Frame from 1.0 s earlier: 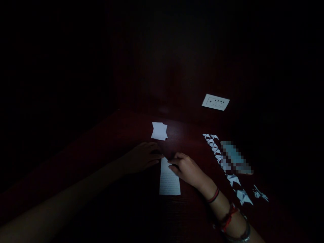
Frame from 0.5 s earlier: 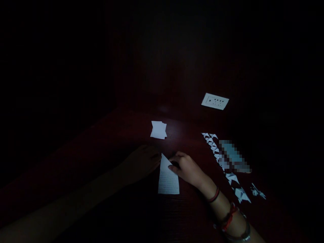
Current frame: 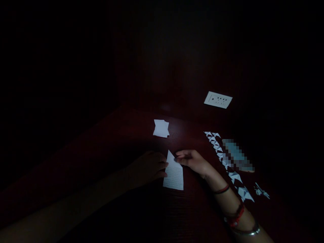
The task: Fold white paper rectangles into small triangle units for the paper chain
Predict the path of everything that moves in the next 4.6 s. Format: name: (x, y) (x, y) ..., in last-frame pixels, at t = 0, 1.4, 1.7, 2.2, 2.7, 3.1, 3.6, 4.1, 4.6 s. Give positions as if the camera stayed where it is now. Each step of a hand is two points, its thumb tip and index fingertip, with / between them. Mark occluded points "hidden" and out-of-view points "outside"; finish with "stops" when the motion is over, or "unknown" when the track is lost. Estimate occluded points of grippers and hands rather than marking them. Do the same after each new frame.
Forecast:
white lined paper piece: (174, 173) (168, 169) (165, 166) stops
left hand: (167, 174)/(169, 167) (167, 173)/(169, 167) (160, 168)/(167, 161) (159, 167)/(168, 157) (159, 167)/(168, 159) (157, 167)/(167, 159) (155, 169)/(166, 162) (155, 169)/(167, 160) (157, 168)/(168, 159)
right hand: (177, 161)/(175, 155) (176, 158)/(173, 157) (175, 160)/(170, 159) (176, 161)/(168, 161) (176, 163)/(169, 162) (176, 164)/(168, 162) (175, 164)/(169, 164) (175, 164)/(168, 164) (176, 161)/(168, 159)

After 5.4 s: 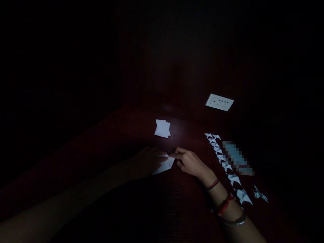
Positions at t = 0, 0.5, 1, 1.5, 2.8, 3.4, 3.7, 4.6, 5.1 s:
white lined paper piece: (164, 164) (162, 164) (165, 167) (164, 167) (163, 170) (159, 165) (161, 166) (160, 164) (159, 171)
left hand: (161, 163)/(169, 159) (160, 164)/(167, 158) (162, 161)/(167, 154) (162, 160)/(165, 158) (165, 157)/(168, 157) (160, 152)/(160, 155) (161, 152)/(162, 156) (161, 151)/(163, 153) (163, 154)/(165, 155)
right hand: (179, 161)/(168, 156) (183, 159)/(177, 161) (172, 161)/(169, 155) (171, 161)/(169, 154) (171, 159)/(169, 159) (180, 155)/(179, 157) (174, 155)/(172, 155) (173, 155)/(171, 156) (171, 160)/(169, 161)

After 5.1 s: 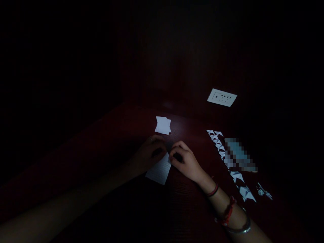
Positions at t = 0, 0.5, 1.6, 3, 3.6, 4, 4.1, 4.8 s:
white lined paper piece: (159, 169) (161, 168) (170, 160) (172, 156) (171, 157) stops
left hand: (164, 151)/(165, 153) (165, 149)/(166, 152) (162, 162)/(167, 157) (161, 165)/(168, 164) (159, 163)/(167, 163) (159, 161)/(167, 161) (159, 162)/(167, 160) (161, 162)/(169, 156)
right hand: (172, 158)/(170, 159) (173, 156)/(171, 158) (178, 152)/(177, 148) (183, 149)/(182, 142) (180, 155)/(173, 155) (178, 162)/(170, 160) (178, 163)/(170, 160) (182, 164)/(168, 157)

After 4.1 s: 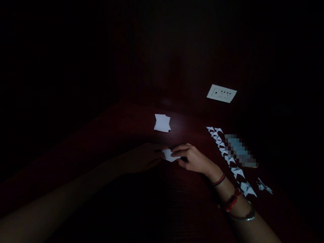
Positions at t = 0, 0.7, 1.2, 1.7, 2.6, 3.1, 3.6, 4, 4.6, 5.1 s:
left hand: (160, 160)/(167, 158) (161, 159)/(169, 154) (159, 157)/(168, 153) (162, 157)/(166, 152) (162, 146)/(166, 146) (164, 153)/(167, 150) (164, 158)/(167, 155) (159, 161)/(166, 155) (158, 157)/(165, 156) (155, 156)/(164, 155)
right hand: (178, 160)/(170, 158) (183, 162)/(168, 154) (190, 162)/(179, 159) (182, 157)/(175, 151) (179, 149)/(177, 150) (177, 151)/(174, 150) (181, 150)/(175, 151) (180, 155)/(171, 156) (176, 159)/(166, 153) (178, 158)/(167, 153)

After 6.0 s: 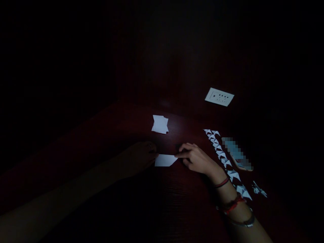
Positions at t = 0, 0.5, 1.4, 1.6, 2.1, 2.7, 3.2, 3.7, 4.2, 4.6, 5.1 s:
left hand: (154, 158)/(159, 157) (154, 159)/(156, 159) (160, 165)/(164, 164) (160, 166)/(166, 161) (158, 166)/(166, 162) (158, 164)/(165, 163) (158, 163)/(166, 162) (156, 166)/(165, 163) (159, 167)/(165, 164) (164, 159)/(168, 158) (164, 160)/(171, 159)
right hand: (185, 159)/(174, 158) (179, 157)/(173, 152) (177, 155)/(176, 151) (175, 154)/(175, 147) (173, 158)/(169, 155) (172, 158)/(168, 157) (171, 158)/(167, 160) (175, 159)/(169, 160) (180, 159)/(172, 162) (179, 159)/(171, 161) (182, 160)/(175, 162)

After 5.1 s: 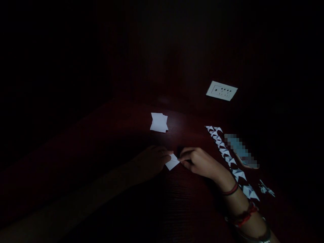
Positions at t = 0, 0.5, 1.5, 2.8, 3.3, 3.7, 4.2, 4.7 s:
left hand: (164, 162)/(172, 160) (165, 161)/(173, 159) (163, 163)/(172, 158) (164, 163)/(168, 156) (162, 162)/(169, 157) (160, 161)/(167, 156) (157, 160)/(167, 156) (158, 159)/(169, 153)
right hand: (183, 161)/(176, 163) (179, 159)/(172, 158) (178, 164)/(175, 160) (178, 164)/(176, 165) (181, 157)/(177, 152) (175, 160)/(170, 155) (175, 160)/(171, 156) (174, 159)/(168, 153)

